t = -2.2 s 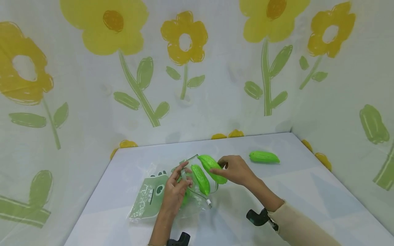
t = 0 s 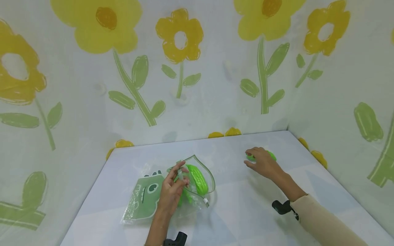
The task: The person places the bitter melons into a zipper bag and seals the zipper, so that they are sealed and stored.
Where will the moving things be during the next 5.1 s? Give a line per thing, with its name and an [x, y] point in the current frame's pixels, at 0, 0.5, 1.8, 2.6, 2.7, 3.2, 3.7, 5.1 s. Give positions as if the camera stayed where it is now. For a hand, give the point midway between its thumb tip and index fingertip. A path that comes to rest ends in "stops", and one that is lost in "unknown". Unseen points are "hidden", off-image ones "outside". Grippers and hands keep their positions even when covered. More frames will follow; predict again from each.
green bitter melon: [262, 156] [260, 155] [255, 155] [247, 158] [245, 158] [240, 162] [230, 164] [205, 171]
right hand: [245, 159] [258, 155] [255, 156] [247, 159] [246, 160] [240, 162] [230, 164] [206, 170]

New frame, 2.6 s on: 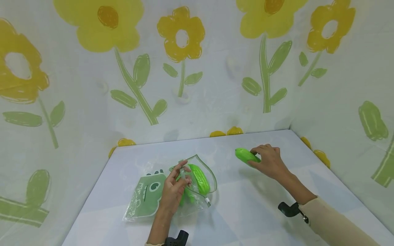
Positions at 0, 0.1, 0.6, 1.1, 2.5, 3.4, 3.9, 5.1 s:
green bitter melon: [249, 157] [247, 157] [241, 162] [232, 164] [207, 171] [200, 175] [200, 179] [201, 179]
right hand: [249, 159] [248, 159] [242, 161] [232, 163] [207, 169] [200, 176] [201, 181] [215, 168]

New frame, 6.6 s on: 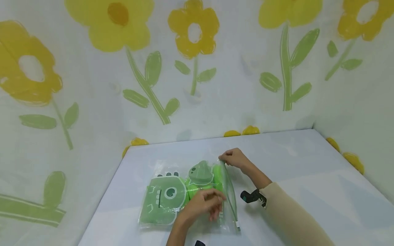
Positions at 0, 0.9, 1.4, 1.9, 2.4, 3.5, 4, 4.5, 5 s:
clear zipper bag with green dinosaur print: [190, 195] [221, 169] [224, 168] stops
green bitter melon: [219, 179] [247, 170] [247, 179] [240, 186] [235, 187] [239, 185] stops
left hand: [226, 206] [220, 195] [209, 183] [202, 178] [196, 182] [199, 201] stops
right hand: [220, 161] [259, 155] [265, 165] [263, 180] [259, 185] [267, 180] [248, 179] [205, 198] [201, 202]

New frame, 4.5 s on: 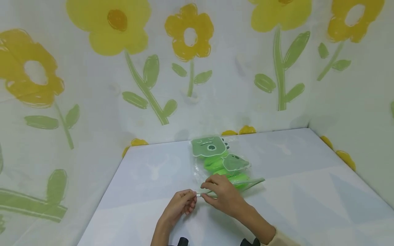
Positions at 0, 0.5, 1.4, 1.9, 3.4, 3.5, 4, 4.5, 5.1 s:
right hand: [201, 194] [197, 198] [201, 196] [203, 196] [210, 197] [210, 197] [212, 196] [214, 197] [217, 197]

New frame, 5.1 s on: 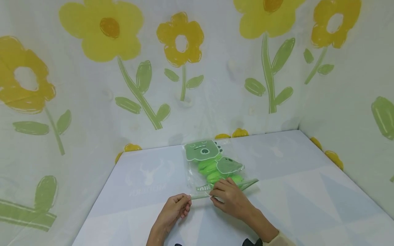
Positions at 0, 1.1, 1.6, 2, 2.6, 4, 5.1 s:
right hand: [210, 199] [213, 198] [214, 198] [216, 198] [218, 198] [224, 198] [228, 198]

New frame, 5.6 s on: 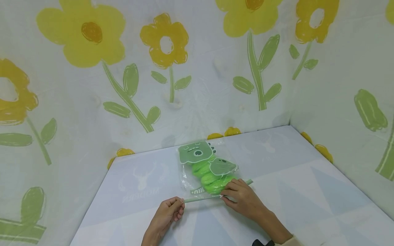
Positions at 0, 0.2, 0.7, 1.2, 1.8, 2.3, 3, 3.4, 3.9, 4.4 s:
right hand: [221, 198] [221, 198] [223, 198] [225, 198] [228, 197] [231, 196] [234, 195] [236, 194] [237, 193] [242, 192]

